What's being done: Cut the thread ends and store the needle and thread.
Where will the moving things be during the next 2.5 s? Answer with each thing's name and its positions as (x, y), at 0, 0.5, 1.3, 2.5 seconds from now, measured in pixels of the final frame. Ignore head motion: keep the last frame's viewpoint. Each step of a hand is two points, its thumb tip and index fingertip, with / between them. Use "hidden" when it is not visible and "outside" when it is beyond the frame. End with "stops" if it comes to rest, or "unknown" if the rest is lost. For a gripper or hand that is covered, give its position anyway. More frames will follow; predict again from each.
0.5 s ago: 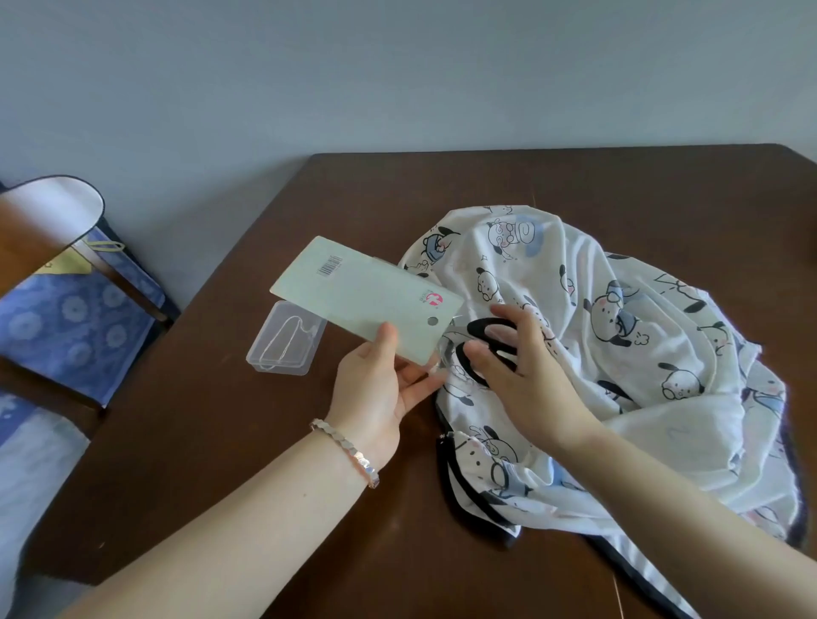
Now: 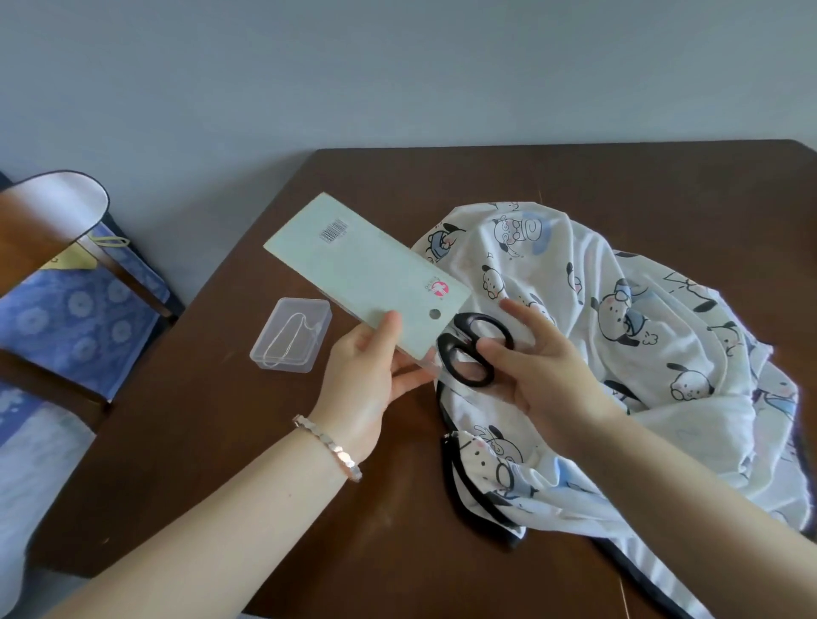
pale green scissors packaging card: (368, 274) (390, 315) (332, 373) hidden
left hand: (398, 309)/(413, 297) (419, 363)/(406, 337) (182, 455)/(183, 445) outside
right hand: (474, 342)/(486, 295) (448, 332)/(437, 330) (220, 452)/(184, 413) outside

